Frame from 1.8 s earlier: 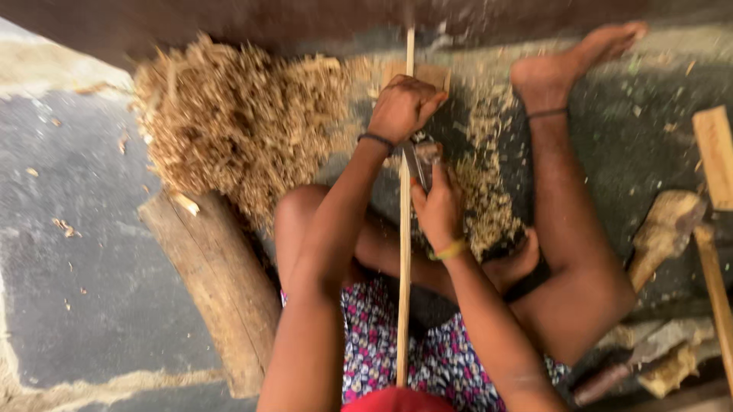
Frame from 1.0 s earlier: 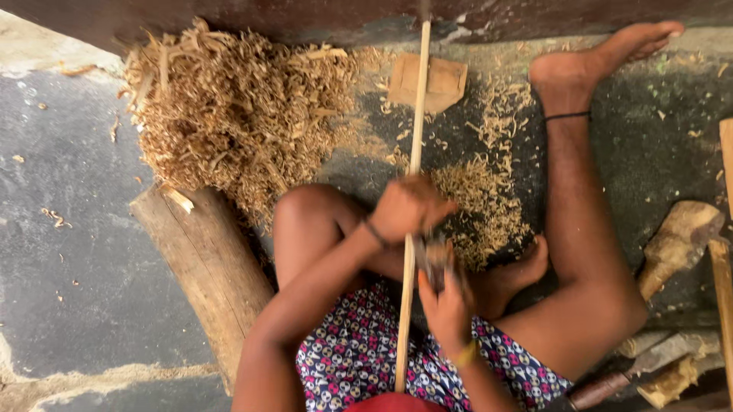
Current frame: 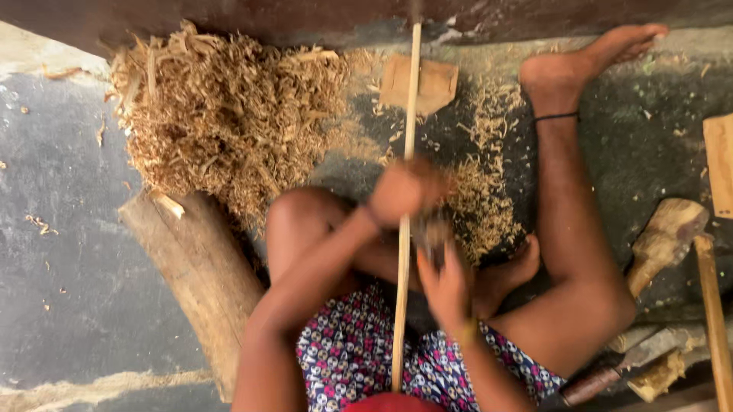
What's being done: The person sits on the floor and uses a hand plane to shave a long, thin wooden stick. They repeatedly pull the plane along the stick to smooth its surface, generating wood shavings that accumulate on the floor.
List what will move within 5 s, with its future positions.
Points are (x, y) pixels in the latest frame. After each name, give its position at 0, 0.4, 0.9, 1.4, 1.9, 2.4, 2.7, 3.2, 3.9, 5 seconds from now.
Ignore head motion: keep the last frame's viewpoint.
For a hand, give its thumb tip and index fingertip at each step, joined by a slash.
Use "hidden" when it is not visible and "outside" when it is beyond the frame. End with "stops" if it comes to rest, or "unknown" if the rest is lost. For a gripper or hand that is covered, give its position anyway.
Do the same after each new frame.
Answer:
metal hand plane: (426, 224) (414, 168) (413, 263) (420, 139) (411, 270) (419, 166) (414, 222) (411, 168) (432, 138) (446, 266)
left hand: (443, 192)/(446, 188) (440, 120)/(432, 123) (431, 227)/(409, 229) (448, 100)/(439, 100) (433, 230)/(409, 237) (447, 124)/(440, 123) (433, 182)/(426, 181) (433, 125)/(419, 132) (331, 163)/(323, 153) (449, 251)/(450, 247)
right hand: (418, 254)/(429, 240) (411, 201)/(424, 186) (410, 290)/(428, 263) (416, 175)/(431, 156) (411, 295)/(426, 270) (413, 200)/(424, 187) (406, 251)/(418, 238) (412, 194)/(427, 166) (425, 160)/(438, 145) (464, 271)/(417, 279)

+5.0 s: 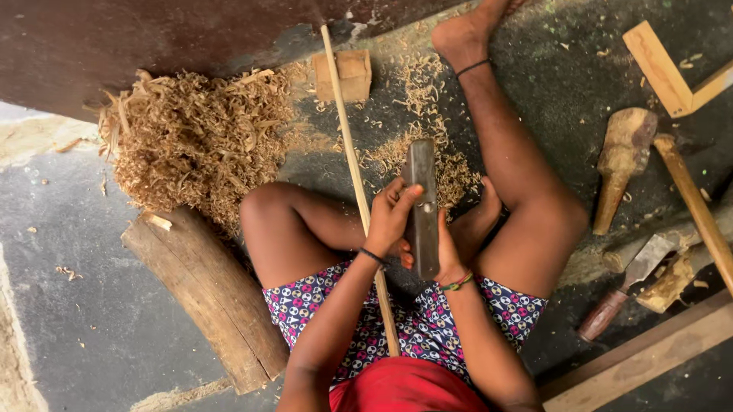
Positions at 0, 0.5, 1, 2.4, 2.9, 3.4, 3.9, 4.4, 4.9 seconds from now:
metal hand plane: (423, 208) (438, 215) (429, 210) (422, 213) (434, 209) (425, 228) (425, 219) (447, 201) (431, 200)
left hand: (417, 189)/(420, 188) (416, 192)/(417, 180) (430, 217)/(417, 188) (421, 227)/(410, 235) (403, 227)/(385, 201) (409, 234)/(417, 230) (407, 213)/(404, 206) (446, 235)/(442, 204) (423, 222)/(418, 197)
right hand: (445, 210)/(403, 230) (465, 215)/(414, 239) (448, 218)/(409, 228) (433, 220)/(421, 217) (453, 218)/(415, 228) (456, 235)/(403, 260) (444, 232)/(408, 236) (449, 215)/(433, 221) (443, 217)/(428, 212)

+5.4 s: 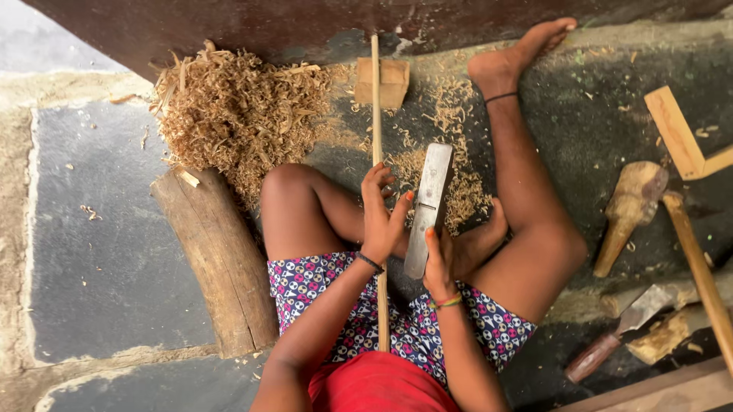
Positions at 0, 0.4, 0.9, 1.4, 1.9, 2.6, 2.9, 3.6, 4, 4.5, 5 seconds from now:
metal hand plane: (428, 209) (406, 217) (413, 225) (444, 233) (437, 241) (397, 219) (392, 165) (397, 193) (387, 136) (390, 211) (397, 114)
left hand: (407, 194)/(387, 169) (414, 194)/(407, 181) (417, 196)/(420, 184) (389, 202)/(400, 205) (398, 202)/(398, 214) (406, 188)/(397, 167) (408, 145)/(403, 140) (415, 152)/(404, 158) (411, 97)/(395, 108) (408, 175)/(391, 182) (420, 81)/(417, 83)
right hand: (433, 230)/(426, 218) (398, 251)/(416, 225) (414, 258)/(422, 233) (443, 265)/(446, 242) (436, 262)/(442, 241) (391, 242)/(408, 223) (390, 194)/(408, 175) (393, 223)/(408, 213) (387, 168)/(403, 149) (389, 241)/(402, 222) (393, 145)/(405, 125)

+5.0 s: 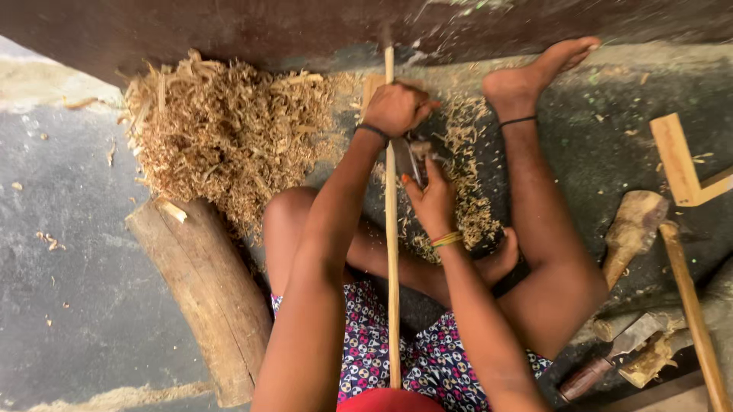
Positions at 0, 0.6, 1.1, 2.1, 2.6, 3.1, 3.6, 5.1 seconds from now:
metal hand plane: (408, 143) (404, 229) (396, 146) (398, 242) (407, 159) (395, 245) (405, 130) (412, 254)
left hand: (433, 107)/(427, 107) (419, 195)/(402, 205) (416, 100)/(408, 112) (414, 201)/(396, 213) (423, 114)/(412, 130) (415, 203)/(394, 215) (420, 96)/(419, 101) (437, 213)/(427, 217)
right hand: (405, 180)/(418, 158) (404, 259)/(419, 231) (398, 183)/(410, 162) (398, 269)/(409, 251) (402, 186)/(415, 170) (395, 269)/(408, 250) (403, 163)/(415, 143) (406, 276)/(423, 261)

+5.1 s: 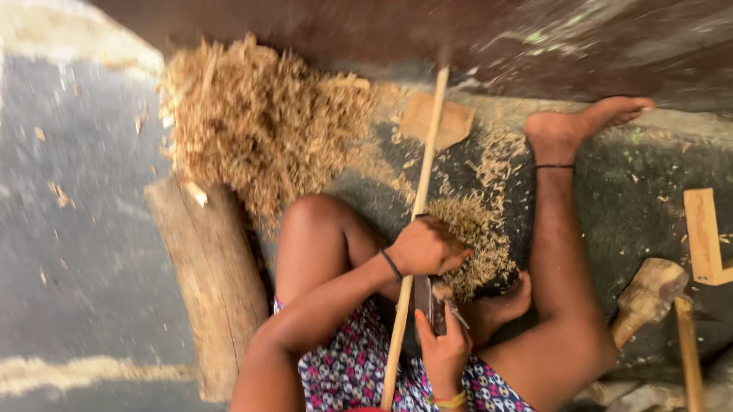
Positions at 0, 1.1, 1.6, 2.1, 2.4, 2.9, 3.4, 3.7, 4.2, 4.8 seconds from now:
metal hand plane: (432, 282) (429, 247) (444, 186) (444, 203) (448, 152) (425, 259) (444, 164) (425, 263) (449, 157) (423, 249)
left hand: (466, 246)/(454, 247) (453, 207)/(436, 213) (472, 152)/(477, 152) (471, 162)/(460, 168) (482, 116)/(471, 123) (446, 220)/(424, 230) (469, 117)/(459, 127) (449, 216)/(429, 226) (475, 112)/(453, 122) (444, 206)/(421, 220)
right hand: (422, 303)/(441, 291) (422, 268)/(436, 255) (433, 220)/(450, 206) (436, 229)/(447, 220) (441, 187)/(461, 171) (422, 290)/(438, 270) (436, 192)/(454, 177) (420, 286)/(437, 266) (444, 184)/(463, 169) (422, 273)/(438, 254)

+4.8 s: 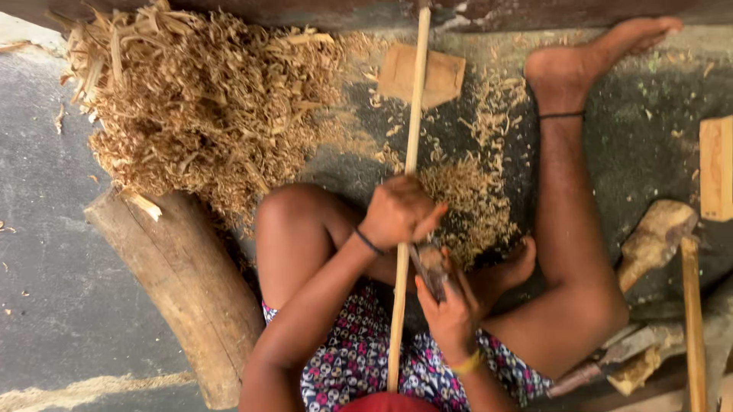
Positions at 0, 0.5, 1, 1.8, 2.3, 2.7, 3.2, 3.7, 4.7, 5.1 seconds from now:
metal hand plane: (423, 247) (436, 144) (425, 230) (410, 269) (427, 109) (408, 267) (434, 149) (421, 273) (425, 221) (424, 139)
left hand: (445, 200)/(419, 214) (466, 84)/(453, 104) (439, 184)/(420, 196) (426, 227)/(408, 237) (454, 43)/(441, 57) (421, 224)/(399, 239) (480, 102)/(456, 110) (457, 234)/(432, 238) (447, 177)/(427, 184) (455, 92)/(454, 94)
right hand: (422, 273)/(439, 251) (433, 188)/(448, 170) (423, 262)/(438, 241) (415, 300)/(432, 272) (432, 152)/(448, 129) (411, 297)/(427, 273) (433, 187)/(453, 173) (411, 300)/(425, 293) (418, 249)/(430, 235) (421, 186)/(440, 171)

